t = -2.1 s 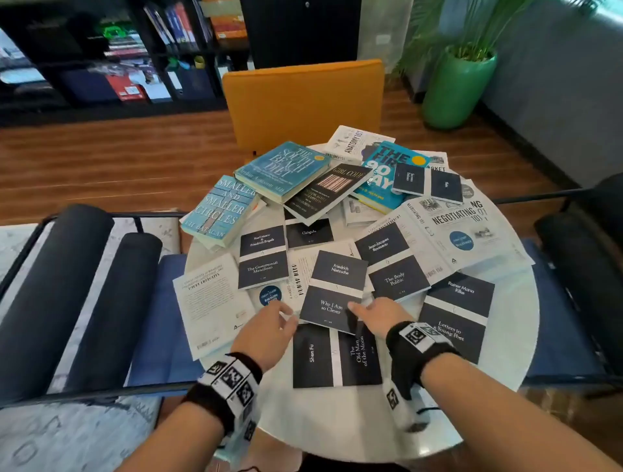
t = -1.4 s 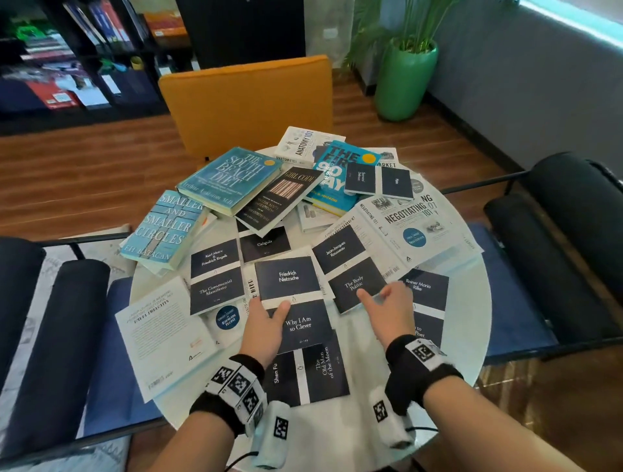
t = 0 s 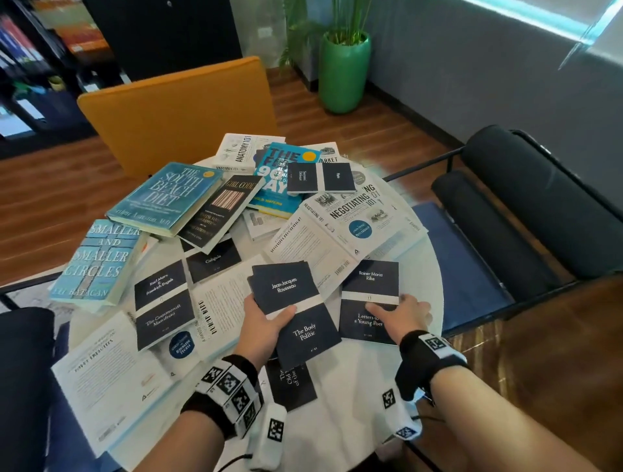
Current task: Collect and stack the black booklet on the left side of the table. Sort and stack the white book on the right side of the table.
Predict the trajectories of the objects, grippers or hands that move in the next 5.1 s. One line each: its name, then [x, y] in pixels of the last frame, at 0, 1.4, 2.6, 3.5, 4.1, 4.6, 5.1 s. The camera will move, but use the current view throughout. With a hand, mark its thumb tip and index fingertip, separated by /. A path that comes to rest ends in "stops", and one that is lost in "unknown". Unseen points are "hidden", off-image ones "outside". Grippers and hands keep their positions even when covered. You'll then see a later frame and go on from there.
black booklet, The Body Politic: [296, 311] [125, 387] hidden hidden hidden hidden hidden
black booklet, Letters to a Young Poet: [370, 300] [187, 387] [98, 423] [84, 370] hidden hidden hidden
black booklet, The Old Man of the Moon: [290, 383] [281, 379] [142, 380] [128, 344] [190, 410] [215, 441] [199, 441]
black booklet, The Communist Manifesto: [164, 304] [164, 304] [164, 304] [160, 291] hidden hidden hidden
white Management 101 book: [134, 370] [134, 370] [134, 370] [134, 370] [134, 370] [134, 370] [124, 359]
left hand: [294, 306]/[267, 292] [174, 393]/[132, 390] [100, 393]/[71, 395] [95, 346]/[83, 337] [163, 410]/[140, 398] [203, 437]/[177, 437] [111, 400]/[81, 416]
right hand: [368, 304]/[401, 297] [292, 389]/[294, 346] [169, 352]/[177, 362] [188, 313]/[177, 303] [179, 418]/[191, 388] [209, 440]/[228, 391] [148, 377]/[162, 361]

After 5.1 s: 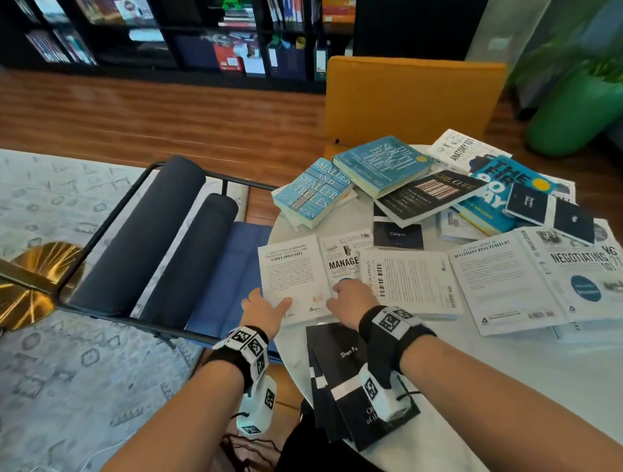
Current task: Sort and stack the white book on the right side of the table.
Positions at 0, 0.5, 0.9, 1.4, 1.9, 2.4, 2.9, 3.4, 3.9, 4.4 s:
white Management 101 book: [313, 273] [296, 272] [292, 262] [308, 240] [337, 228] [495, 345] [499, 415] [497, 405] [483, 447] [483, 447]
left hand: [294, 296]/[264, 294] [271, 297]/[272, 299] [260, 273]/[267, 274] [291, 251]/[301, 254] [347, 221]/[342, 228] [482, 325]/[465, 304] [505, 432]/[473, 370] [490, 375]/[484, 355] [396, 294]/[381, 249] [400, 289]/[392, 247]
right hand: [330, 298]/[336, 293] [307, 305]/[314, 301] [285, 276]/[308, 271] [321, 250]/[343, 227] [350, 271]/[361, 241] [516, 341]/[538, 332] [532, 431]/[539, 418] [531, 407]/[560, 396] [456, 312]/[454, 304] [438, 306]/[452, 299]

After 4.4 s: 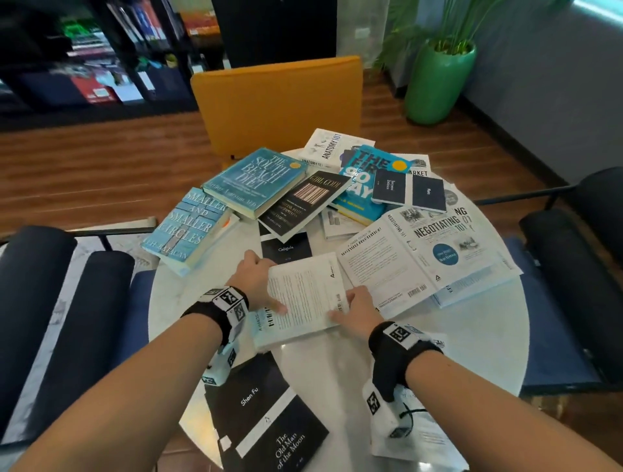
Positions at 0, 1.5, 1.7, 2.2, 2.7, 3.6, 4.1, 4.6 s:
white Psych 101 book: [300, 298] [418, 375] [415, 378] [411, 377] [409, 377] [402, 386] stops
left hand: [289, 309]/[277, 266] [400, 397]/[384, 342] [401, 399]/[382, 343] [386, 454]/[396, 376] [407, 467]/[396, 381] [410, 220]/[377, 210] [412, 214]/[388, 210] [390, 187]/[384, 190]
right hand: [330, 313]/[343, 300] [439, 420]/[460, 395] [438, 424]/[455, 408] [453, 469]/[445, 402] [430, 466]/[443, 404] [461, 239]/[477, 238] [455, 241]/[469, 236] [419, 238]/[410, 259]

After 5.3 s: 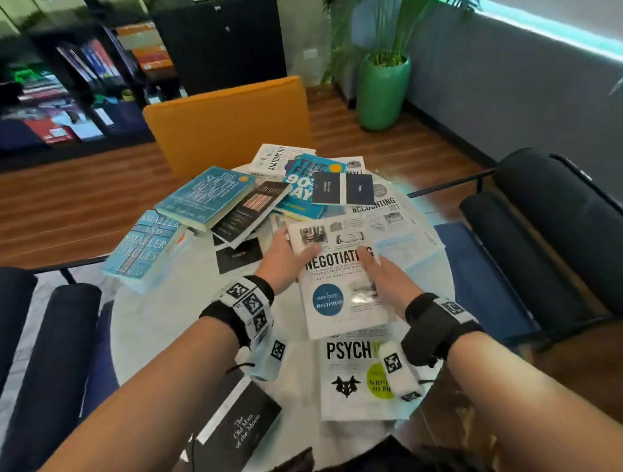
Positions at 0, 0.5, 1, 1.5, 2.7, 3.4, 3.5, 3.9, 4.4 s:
white Negotiating 101 book: [338, 275] [362, 354] [363, 353] [341, 310] [336, 302] stops
black booklet, Socrates' Defence: [343, 189] [343, 189] [343, 189] [343, 189] [343, 189] [342, 188] [342, 188] [339, 180] [291, 212]
left hand: [320, 246]/[301, 231] [349, 369]/[335, 328] [350, 368]/[342, 361] [331, 320]/[323, 316] [339, 342]/[316, 293] [336, 192]/[334, 185] [338, 193]/[335, 183] [339, 181]/[327, 155] [273, 189]/[268, 190]
right hand: [358, 245]/[346, 255] [376, 335]/[382, 338] [365, 349]/[370, 351] [341, 304]/[352, 309] [344, 325]/[358, 288] [354, 193]/[362, 174] [350, 198]/[357, 173] [352, 183]/[353, 171] [294, 203]/[319, 175]

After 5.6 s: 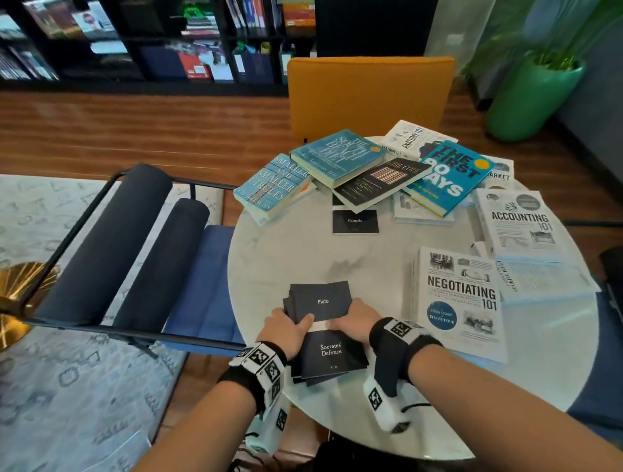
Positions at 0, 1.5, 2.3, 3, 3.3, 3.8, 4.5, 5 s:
black booklet, Socrates' Defence: [326, 328] [311, 288] stops
white Accounting 101 book: [519, 224] [518, 227] [502, 244] [460, 292] [458, 297] [456, 303] stops
white Investing 101 book: [540, 278] [540, 278] [540, 278] [540, 278] [540, 278] [540, 278] [527, 270] [565, 242]
left hand: [312, 313]/[288, 317] [511, 227]/[487, 227] [496, 251]/[492, 229] [465, 348]/[445, 272] [439, 348]/[440, 280] [459, 293]/[430, 271] [449, 288]/[445, 297] [444, 287]/[426, 276]
right hand: [322, 325]/[336, 314] [548, 253]/[557, 251] [527, 255]/[531, 260] [473, 347]/[498, 296] [486, 351]/[496, 300] [541, 293]/[551, 287] [551, 278]/[593, 281] [579, 245]/[601, 235]

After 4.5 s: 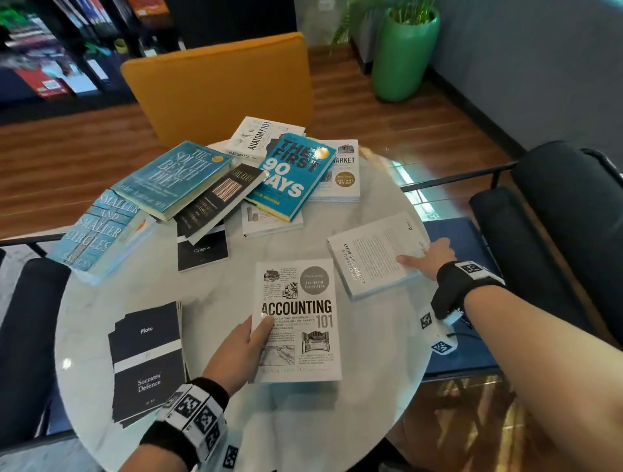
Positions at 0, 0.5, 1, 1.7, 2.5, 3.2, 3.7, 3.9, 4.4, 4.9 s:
white Investing 101 book: [380, 254] [378, 234] [288, 272] [285, 324] [287, 326] [320, 302] [377, 256] [383, 251] [371, 249] [371, 249]
left hand: [274, 316]/[283, 320] [273, 315]/[265, 300] [256, 263]/[258, 251] [277, 370]/[258, 303] [272, 335]/[264, 308] [308, 304]/[309, 304] [364, 260]/[358, 265] [373, 254]/[365, 260] [285, 235]/[293, 240] [168, 233]/[168, 248]
right hand: [397, 259]/[435, 249] [390, 233]/[407, 218] [318, 305]/[300, 280] [311, 384]/[300, 347] [316, 334]/[341, 300] [327, 305]/[329, 298] [383, 256]/[397, 249] [389, 251]/[399, 245] [340, 224]/[344, 203] [214, 207]/[242, 216]

